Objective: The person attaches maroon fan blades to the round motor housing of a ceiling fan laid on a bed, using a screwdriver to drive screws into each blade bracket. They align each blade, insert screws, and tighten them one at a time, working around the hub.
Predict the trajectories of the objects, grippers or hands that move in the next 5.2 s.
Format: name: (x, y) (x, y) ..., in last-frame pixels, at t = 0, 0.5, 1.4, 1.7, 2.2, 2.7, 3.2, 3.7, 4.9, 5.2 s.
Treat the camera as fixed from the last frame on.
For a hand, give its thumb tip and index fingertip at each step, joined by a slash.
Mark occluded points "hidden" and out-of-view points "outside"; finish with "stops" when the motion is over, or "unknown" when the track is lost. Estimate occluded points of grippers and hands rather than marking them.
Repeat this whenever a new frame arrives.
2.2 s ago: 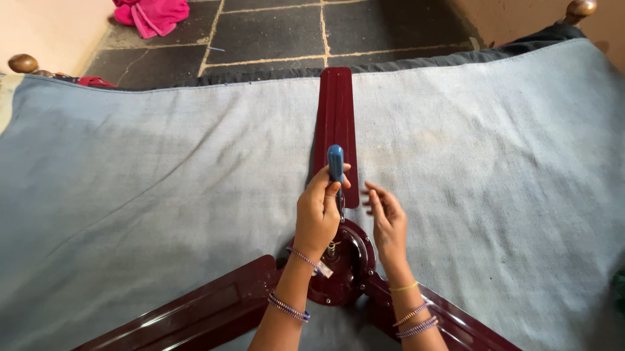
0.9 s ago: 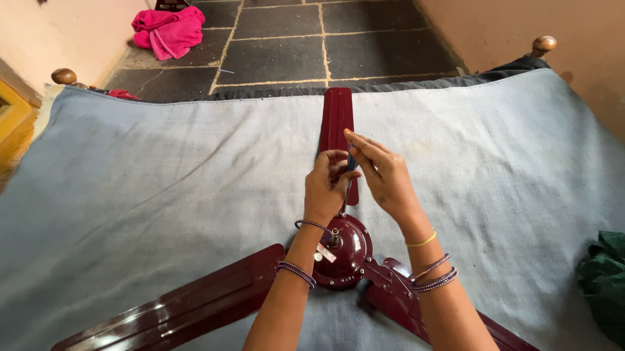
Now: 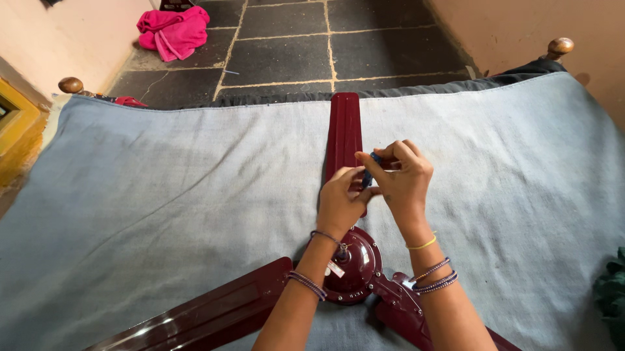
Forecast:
left hand: (374, 189)/(366, 168) (373, 185)/(365, 175) (367, 187)/(356, 176) (372, 183)/(364, 165) (368, 187)/(359, 169) (371, 188)/(355, 173) (362, 189)/(353, 181) (361, 189)/(369, 170) (352, 192)/(349, 194) (359, 189)/(362, 192)
right hand: (361, 155)/(378, 157) (367, 161)/(373, 154) (361, 162)/(370, 156) (367, 160)/(369, 154) (364, 161)/(372, 159) (364, 164)/(367, 159) (352, 164)/(360, 159) (360, 165)/(362, 156) (337, 139)/(325, 150) (361, 136)/(352, 139)

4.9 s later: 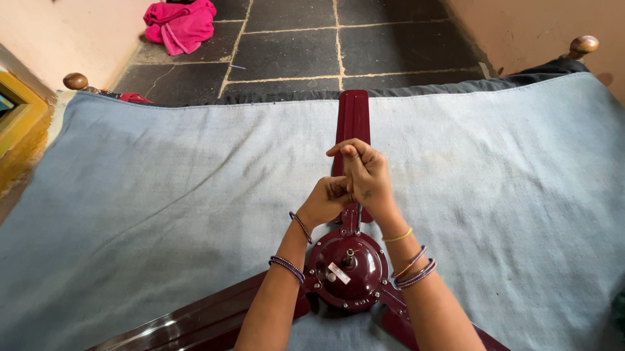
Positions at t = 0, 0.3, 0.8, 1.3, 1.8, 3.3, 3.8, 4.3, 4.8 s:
blue-handled screwdriver: hidden hidden hidden hidden (398, 224) (438, 269) (535, 327) (431, 333) (415, 324)
left hand: (359, 197)/(357, 199) (367, 194)/(370, 198) (368, 201)/(372, 208) (373, 194)/(381, 189) (318, 238)/(316, 239) (309, 230)/(314, 233) (316, 241)/(316, 240) (315, 262)/(309, 256) (316, 264)/(310, 258)
right hand: (345, 145)/(332, 156) (371, 143)/(361, 145) (355, 196)/(346, 207) (387, 160)/(377, 162) (407, 236)/(411, 221) (457, 303)/(456, 295) (579, 349)/(598, 342) (461, 337)/(486, 316) (432, 328)/(451, 302)

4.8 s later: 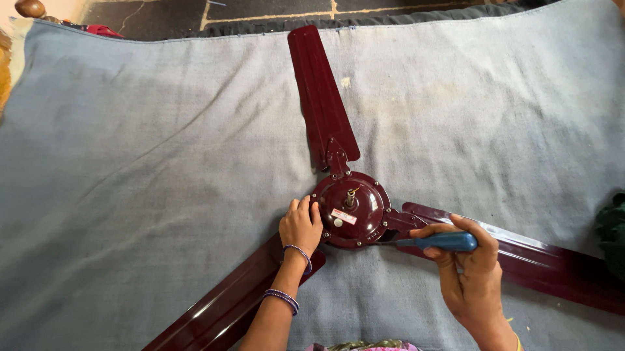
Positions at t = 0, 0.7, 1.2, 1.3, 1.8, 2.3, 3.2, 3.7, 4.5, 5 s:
blue-handled screwdriver: (418, 242) (417, 238) (417, 232) (414, 226) (380, 220) (374, 210) (379, 201) (374, 205) (377, 207) (380, 211)
left hand: (315, 203)/(308, 198) (315, 204)/(308, 200) (323, 200)/(318, 186) (353, 221)/(363, 214) (363, 236)/(373, 232) (363, 227)/(369, 226) (367, 230)/(368, 224) (366, 229)/(361, 228) (366, 229)/(365, 226) (371, 233)/(369, 231)
right hand: (434, 245)/(455, 219) (433, 239)/(457, 214) (411, 227)/(446, 215) (402, 224)/(431, 213) (387, 216)/(381, 203) (379, 205)/(376, 183) (377, 216)/(370, 204) (372, 220)/(366, 209) (375, 222)/(373, 213) (371, 226)/(373, 216)

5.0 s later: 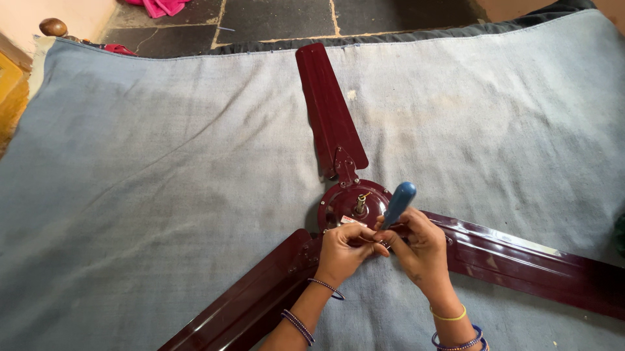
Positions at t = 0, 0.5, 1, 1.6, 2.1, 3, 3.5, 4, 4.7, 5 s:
blue-handled screwdriver: (390, 218) (391, 225) (387, 220) (378, 223) (330, 196) (270, 192) (270, 193) (267, 189) (237, 185) (257, 181)
small metal screw: (369, 252) (369, 252) (369, 252) (369, 252) (369, 252) (369, 253) (368, 256) (393, 229) (548, 216) (523, 211)
left hand: (380, 242)/(379, 240) (378, 242)/(381, 237) (383, 249)/(372, 236) (386, 248)/(371, 236) (350, 223)/(350, 215) (289, 203)/(285, 197) (287, 202)/(283, 197) (289, 202)/(283, 196) (274, 200)/(265, 191) (296, 205)/(284, 193)
right hand: (381, 233)/(383, 223) (380, 238)/(377, 223) (380, 234)/(376, 223) (377, 235)/(375, 226) (390, 224)/(391, 216) (373, 255)/(370, 249) (371, 259)/(371, 253) (396, 236)/(397, 227) (534, 207)/(537, 207) (469, 209)/(472, 205)

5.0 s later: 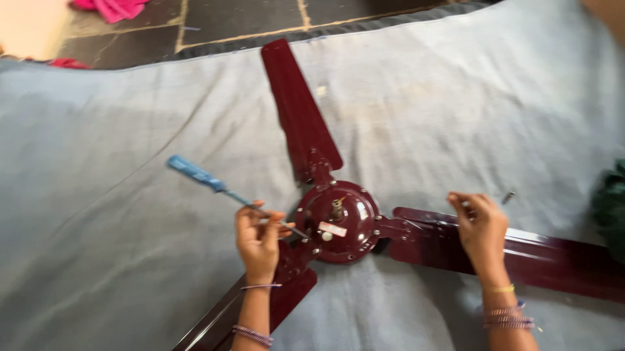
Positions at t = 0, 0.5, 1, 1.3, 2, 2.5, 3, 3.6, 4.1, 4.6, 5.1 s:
blue-handled screwdriver: (230, 194) (276, 194) (290, 197) (315, 210) (309, 215) (314, 214) (317, 215) (312, 220) (311, 217) (318, 216) (308, 219)
left hand: (275, 215)/(261, 203) (303, 220)/(295, 205) (312, 222)/(305, 212) (319, 233)/(320, 226) (318, 242)/(325, 236) (318, 242)/(329, 233) (325, 240)/(319, 238) (319, 242)/(326, 235) (322, 241)/(316, 241) (319, 240)/(330, 236) (318, 242)/(321, 240)
right hand: (451, 199)/(453, 194) (374, 241)/(373, 230) (370, 237)/(368, 227) (327, 224)/(327, 199) (302, 206)/(287, 187) (302, 212)/(303, 186) (315, 206)/(303, 178) (313, 211)/(297, 196) (307, 219)/(302, 189) (323, 211)/(306, 186) (308, 211)/(291, 181)

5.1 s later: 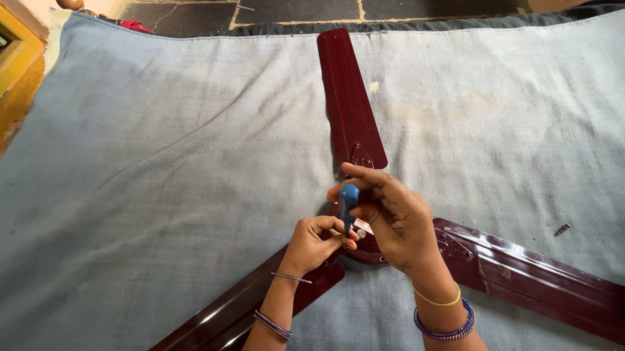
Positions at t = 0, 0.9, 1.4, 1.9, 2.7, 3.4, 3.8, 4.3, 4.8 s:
blue-handled screwdriver: (348, 213) (352, 208) (356, 204) (350, 206) (349, 201) (352, 197) (345, 204) (340, 209) (338, 205)
left hand: (349, 237)/(353, 236) (356, 242)/(359, 234) (351, 234)/(359, 231) (356, 236)/(351, 234) (350, 231)/(363, 226) (351, 229)/(358, 223) (348, 228)/(348, 226) (346, 235)/(353, 233) (354, 229)/(341, 224)
right hand: (355, 204)/(346, 170) (357, 208)/(346, 184) (357, 204)/(359, 169) (359, 203)/(353, 174) (347, 203)/(345, 181) (353, 201)/(348, 176) (348, 209)/(340, 180) (347, 215)/(338, 192) (332, 220)/(328, 197)

